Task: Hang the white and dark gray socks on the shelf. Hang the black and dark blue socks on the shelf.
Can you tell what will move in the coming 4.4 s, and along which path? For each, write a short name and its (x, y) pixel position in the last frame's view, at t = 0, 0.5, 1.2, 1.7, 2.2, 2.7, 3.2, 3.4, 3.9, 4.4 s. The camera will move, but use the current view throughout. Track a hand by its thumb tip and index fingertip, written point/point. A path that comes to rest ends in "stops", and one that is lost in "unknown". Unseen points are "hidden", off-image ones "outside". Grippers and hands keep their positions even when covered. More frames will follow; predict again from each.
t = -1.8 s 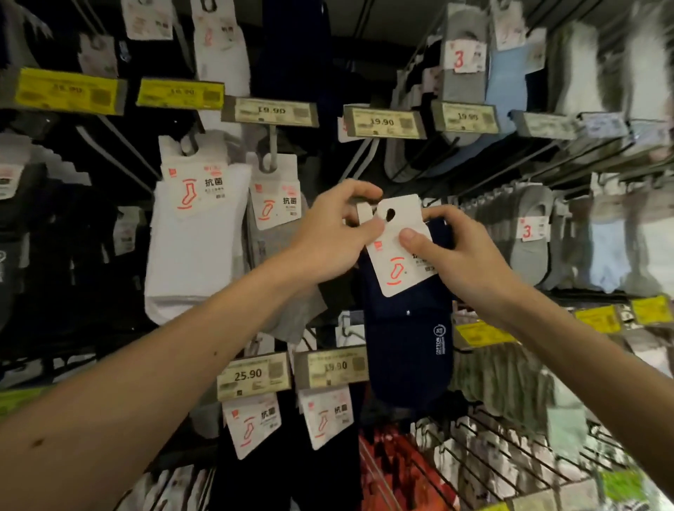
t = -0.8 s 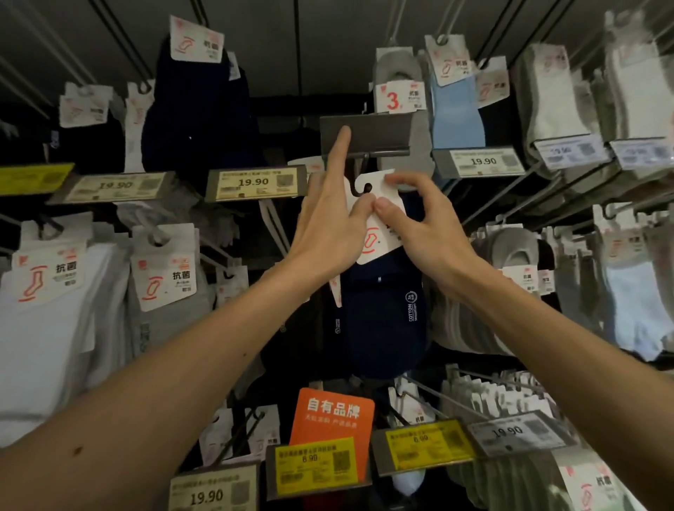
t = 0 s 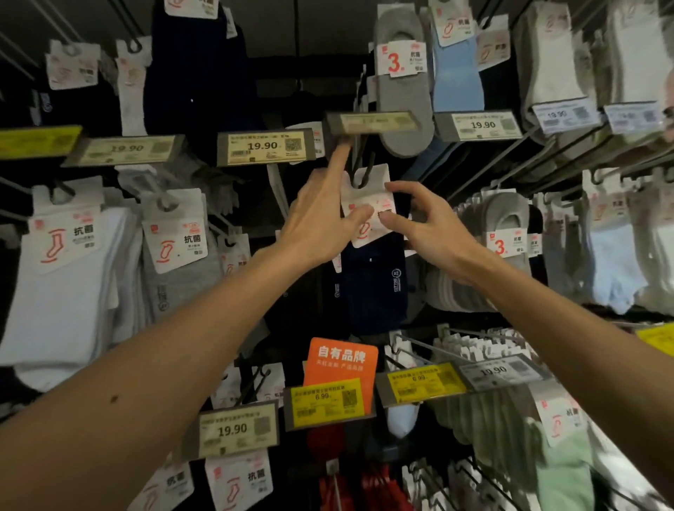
left hand: (371, 207)/(347, 129) outside unknown
right hand: (379, 215)/(381, 186) outside unknown

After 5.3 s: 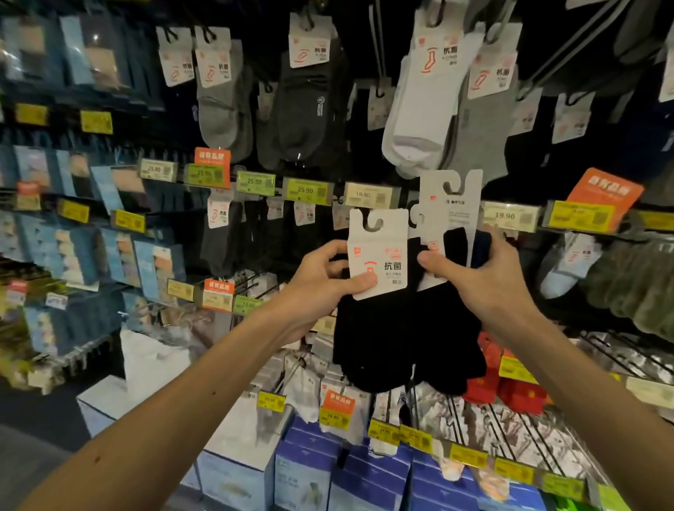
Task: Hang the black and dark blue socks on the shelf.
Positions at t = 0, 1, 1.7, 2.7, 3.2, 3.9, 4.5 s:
black socks with white card: (376, 311) (267, 349) (311, 329) (416, 294) (424, 273) (423, 267) (432, 268)
black socks with white card: (444, 316) (317, 348) (359, 348) (495, 337) (499, 328) (494, 316) (502, 316)
dark blue socks with white card: (463, 242) (338, 295) (399, 298) (541, 294) (542, 284) (535, 271) (544, 268)
hinged price tag holder marked 25.90: hidden (438, 205) (438, 205) (438, 205) (441, 183) stops
left hand: (372, 279)/(368, 254) (277, 296)/(283, 283) (325, 274)/(331, 270) (429, 245)/(426, 216) (434, 227)/(429, 184) (434, 230)/(430, 177) (434, 234)/(432, 179)
right hand: (419, 254)/(438, 233) (315, 300)/(326, 282) (374, 297)/(390, 289) (506, 285)/(519, 280) (508, 280)/(519, 274) (503, 269)/(519, 264) (511, 266)/(522, 258)

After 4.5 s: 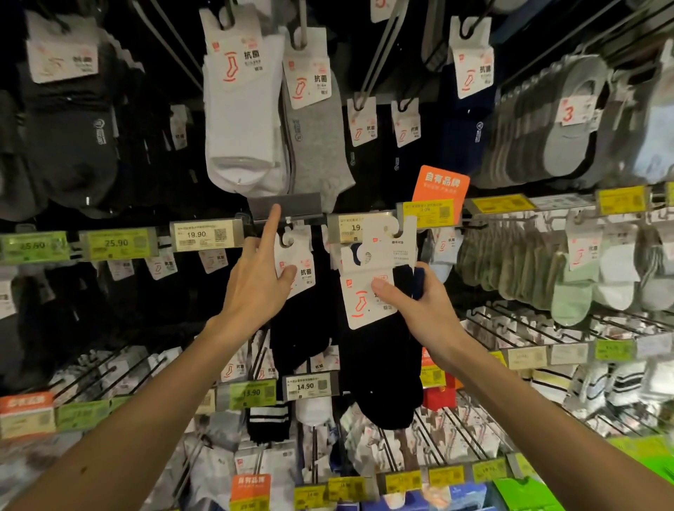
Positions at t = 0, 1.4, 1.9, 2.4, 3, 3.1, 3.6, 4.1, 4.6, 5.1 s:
black socks with white card: (379, 342) (301, 348) (295, 308) (295, 313) (289, 301) (293, 302) (300, 300) stops
dark blue socks with white card: (406, 276) (389, 341) (389, 335) (380, 337) (376, 341) (377, 340) (395, 348) (339, 376) (259, 399) (104, 407)
hinged price tag holder marked 25.90: (285, 208) (290, 230) (287, 204) (285, 203) (284, 202) (284, 203) (288, 222) stops
left hand: (293, 263)/(273, 201) (298, 290)/(278, 257) (293, 256)/(272, 211) (289, 259)/(271, 211) (294, 255)/(266, 214) (298, 256)/(266, 210) (298, 281)/(271, 229) (357, 315)/(353, 315) (244, 352)/(259, 346) (93, 349)/(92, 324)
right hand: (375, 283)/(386, 270) (392, 293)/(372, 301) (390, 290)/(371, 300) (380, 292)/(361, 300) (376, 300)/(357, 308) (377, 298)/(359, 306) (397, 304)/(388, 313) (366, 316)/(326, 323) (263, 354)/(264, 342) (117, 344)/(113, 334)

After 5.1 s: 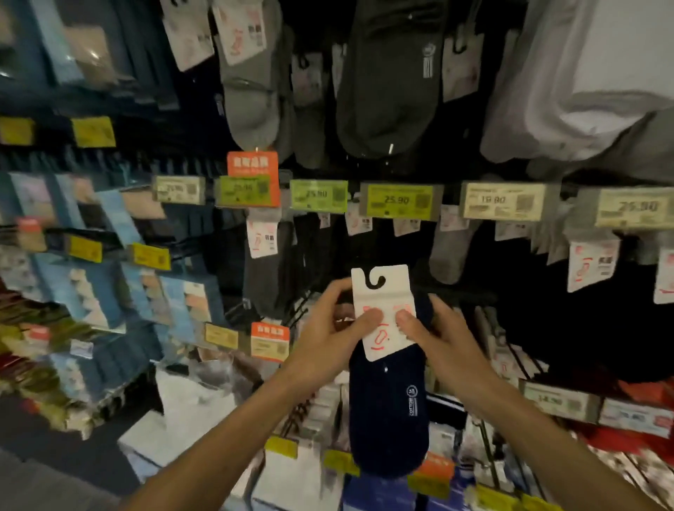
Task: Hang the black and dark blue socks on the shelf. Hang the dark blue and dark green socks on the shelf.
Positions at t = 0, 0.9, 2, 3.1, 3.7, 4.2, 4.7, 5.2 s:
dark blue socks with white card: (389, 374) (369, 310) outside outside outside outside stops
left hand: (376, 311)/(370, 284) (355, 228)/(358, 245) outside outside outside outside outside unknown
right hand: (397, 311)/(390, 299) (353, 244)/(366, 242) outside outside outside outside unknown

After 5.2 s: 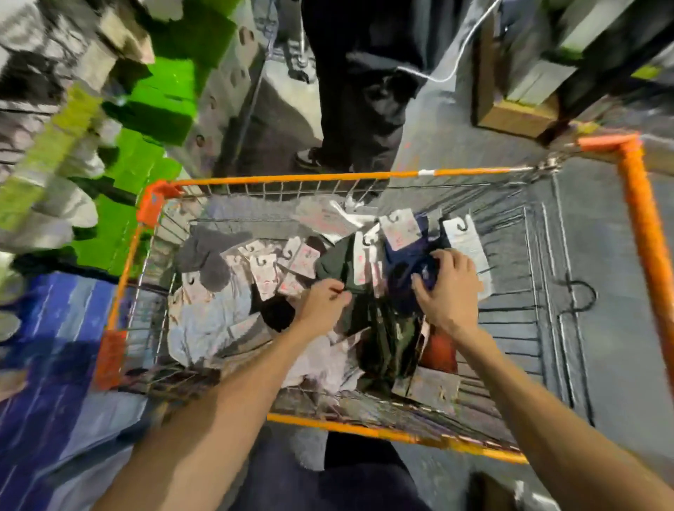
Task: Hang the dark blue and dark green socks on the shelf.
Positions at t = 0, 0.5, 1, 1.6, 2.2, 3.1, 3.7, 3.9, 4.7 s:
dark blue socks with white card: (409, 258) (409, 258) (409, 258) (359, 265) (142, 308) hidden hidden hidden hidden
dark green socks with white card: (339, 276) (339, 276) (339, 276) (294, 308) (217, 364) hidden hidden hidden hidden
dark blue socks with white card: hidden (443, 258) (447, 277) (421, 284) (285, 301) hidden hidden hidden hidden
left hand: (347, 294)/(343, 291) (386, 249)/(356, 234) (390, 253)/(365, 251) (370, 256)/(353, 249) (156, 302)/(133, 270) unknown
right hand: (416, 280)/(433, 263) (415, 266)/(459, 233) (435, 273)/(451, 256) (409, 272)/(403, 270) (252, 272)/(247, 277) unknown

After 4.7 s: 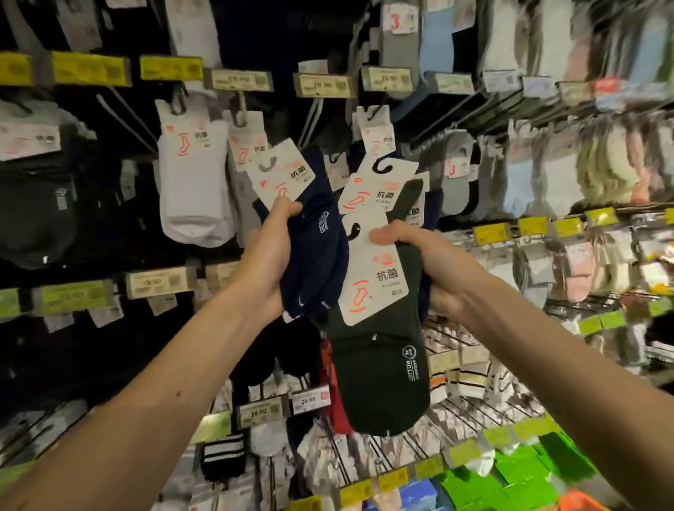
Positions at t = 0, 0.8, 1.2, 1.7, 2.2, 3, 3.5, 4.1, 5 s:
dark blue socks with white card: (305, 232) (399, 210) (378, 194) (378, 163) (377, 164) (382, 167) stops
dark green socks with white card: (379, 327) (480, 250) (473, 232) (464, 219) (461, 216) (465, 247) (448, 300) (430, 340) (174, 457)
dark green socks with white card: (388, 202) (465, 169) (464, 158) (458, 147) (453, 148) (456, 175) (453, 232) (443, 269) (255, 371)
dark blue socks with white card: (429, 227) (497, 172) (496, 161) (490, 150) (486, 149) (485, 176) (479, 264) (467, 306) (298, 399)
hinged price tag holder marked 19.90: (388, 80) (388, 80) (388, 80) (392, 66) (387, 58) (389, 79) stops
left hand: (303, 207)/(320, 215) (391, 173)/(392, 168) (384, 144)/(377, 142) (386, 104)/(375, 67) (377, 117)/(368, 58) (454, 183)/(417, 181) (453, 268)/(429, 239) (427, 300)/(402, 290) (177, 359)/(123, 375)
right hand: (366, 238)/(360, 231) (453, 193)/(445, 184) (455, 178)/(450, 171) (450, 166)/(444, 157) (447, 167)/(444, 159) (453, 196)/(438, 187) (454, 239)/(437, 234) (439, 275)/(431, 268) (245, 360)/(247, 338)

